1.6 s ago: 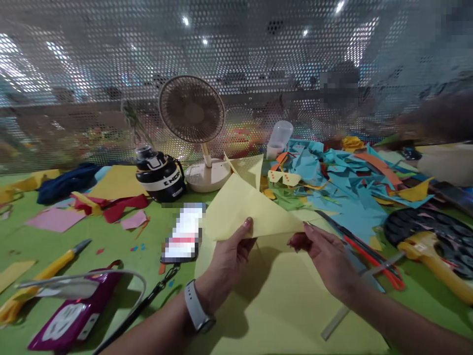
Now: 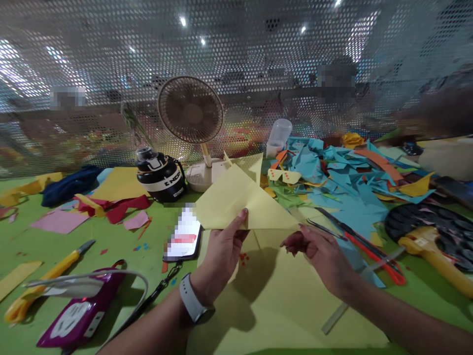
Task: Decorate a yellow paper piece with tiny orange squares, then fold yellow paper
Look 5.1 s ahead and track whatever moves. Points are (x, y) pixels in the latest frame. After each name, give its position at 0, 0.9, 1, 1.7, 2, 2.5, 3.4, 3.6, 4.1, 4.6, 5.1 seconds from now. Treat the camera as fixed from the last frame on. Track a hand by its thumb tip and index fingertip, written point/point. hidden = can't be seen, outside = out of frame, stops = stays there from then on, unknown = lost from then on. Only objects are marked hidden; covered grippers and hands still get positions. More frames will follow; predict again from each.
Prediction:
left hand: (246, 213)/(236, 202) (257, 218)/(252, 217) (249, 213)/(244, 210) (251, 219)/(246, 216) (242, 209)/(246, 215) (273, 239)/(273, 245) (278, 226)/(269, 206) (263, 229)/(253, 209) (258, 237)/(252, 229) (252, 231)/(251, 230) (263, 229)/(259, 220)
right hand: (300, 228)/(289, 242) (292, 238)/(287, 240) (292, 236)/(288, 239) (291, 239)/(285, 234) (289, 236)/(286, 236) (297, 237)/(294, 240) (290, 217)/(289, 220) (319, 210)/(312, 208) (308, 225)/(299, 229) (324, 226)/(316, 221) (312, 219)/(307, 210)

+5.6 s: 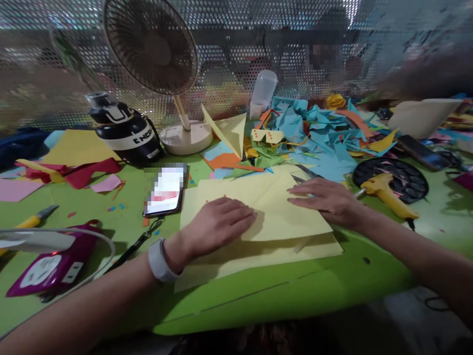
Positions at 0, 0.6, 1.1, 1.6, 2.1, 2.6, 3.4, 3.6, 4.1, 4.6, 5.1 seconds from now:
left hand: (245, 230)/(256, 216) (256, 223)/(253, 226) (252, 208)/(248, 211) (252, 204)/(247, 203) (283, 254)/(279, 212) (305, 289)/(289, 224) (304, 290)/(293, 226) (304, 293)/(294, 227) (298, 292)/(294, 232) (295, 279)/(285, 223) (296, 278)/(285, 223)
right hand: (304, 205)/(288, 204) (306, 216)/(299, 220) (292, 203)/(304, 210) (290, 201)/(300, 207) (290, 203)/(299, 206) (291, 202)/(299, 206) (293, 202)/(299, 206) (293, 202)/(299, 206) (295, 202)/(302, 205) (294, 204)/(302, 205) (297, 201)/(303, 205)

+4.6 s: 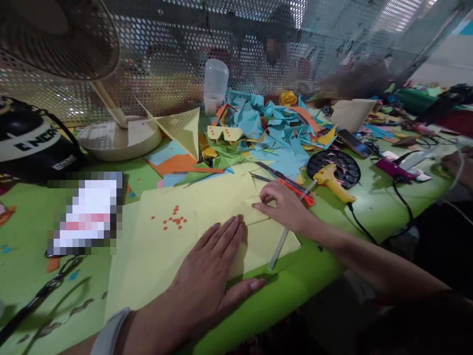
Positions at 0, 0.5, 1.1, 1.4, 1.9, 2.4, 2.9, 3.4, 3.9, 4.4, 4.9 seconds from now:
left hand: (257, 287)/(247, 227) (259, 286)/(247, 227) (259, 285)/(247, 228) (261, 285)/(245, 229) (255, 288)/(240, 229) (233, 300)/(221, 235) (192, 231)/(196, 227) (205, 222)/(203, 223) (197, 245)/(206, 243) (206, 267)/(210, 268) (204, 244)/(196, 256)
right hand: (256, 204)/(263, 204) (258, 200)/(264, 204) (264, 196)/(265, 199) (246, 261)/(235, 222) (265, 270)/(254, 219) (260, 221)/(260, 217) (225, 225)/(248, 227) (228, 220)/(246, 221) (248, 223)/(248, 228) (259, 249)/(251, 251) (240, 231)/(251, 224)

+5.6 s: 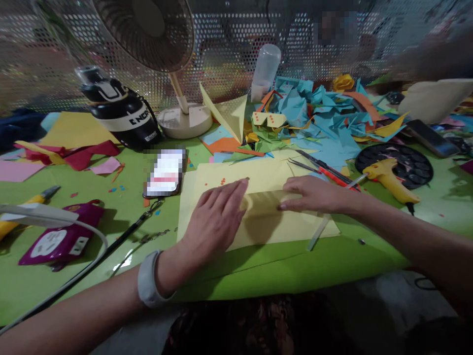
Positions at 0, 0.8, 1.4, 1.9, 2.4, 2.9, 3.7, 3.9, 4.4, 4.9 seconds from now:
left hand: (246, 210)/(251, 186) (310, 303)/(298, 224) (306, 294)/(287, 217) (305, 290)/(286, 220) (292, 304)/(263, 227) (288, 281)/(278, 211) (283, 280)/(282, 213) (283, 279)/(281, 214) (268, 283)/(273, 215) (263, 286)/(263, 216)
right hand: (277, 207)/(286, 205) (277, 204)/(290, 204) (278, 204)/(291, 204) (275, 205)/(290, 204) (277, 207)/(288, 204) (278, 207)/(282, 202) (296, 199)/(297, 191) (286, 254)/(274, 207) (308, 256)/(296, 206) (275, 221)/(292, 225)

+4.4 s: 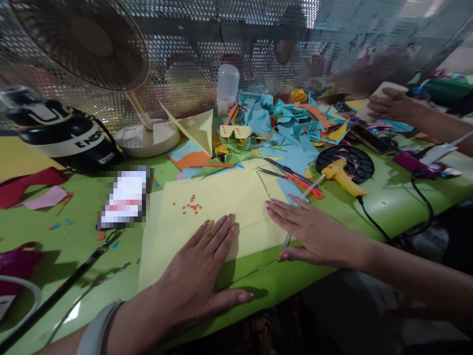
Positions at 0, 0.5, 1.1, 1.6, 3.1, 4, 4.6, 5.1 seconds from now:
left hand: (243, 300)/(242, 226) (237, 305)/(233, 229) (234, 307)/(237, 232) (249, 227)/(236, 246) (217, 228)/(213, 243) (247, 251)/(251, 217) (230, 248)/(240, 215) (249, 264)/(250, 215)
right hand: (279, 262)/(266, 213) (244, 233)/(261, 233) (267, 225)/(285, 220) (250, 232)/(266, 222) (290, 179)/(289, 177) (305, 186)/(289, 176) (275, 177)/(267, 168) (284, 179)/(282, 170)

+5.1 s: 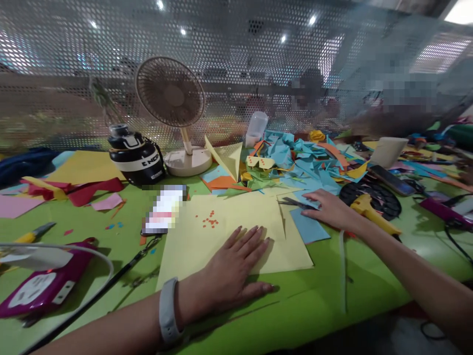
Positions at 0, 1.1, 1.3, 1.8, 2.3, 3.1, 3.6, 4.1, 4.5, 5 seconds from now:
left hand: (271, 292)/(272, 241) (268, 289)/(263, 238) (267, 288)/(264, 236) (267, 289)/(266, 236) (267, 289)/(264, 238) (268, 289)/(264, 238) (271, 290)/(263, 234) (278, 286)/(268, 235) (260, 284)/(250, 231) (260, 286)/(250, 233)
right hand: (303, 210)/(301, 201) (306, 235)/(300, 223) (311, 235)/(313, 229) (308, 243)/(304, 234) (312, 247)/(311, 241) (314, 252)/(300, 240) (305, 250)/(291, 238) (306, 244)/(292, 234) (307, 246)/(294, 236) (299, 248)/(289, 241)

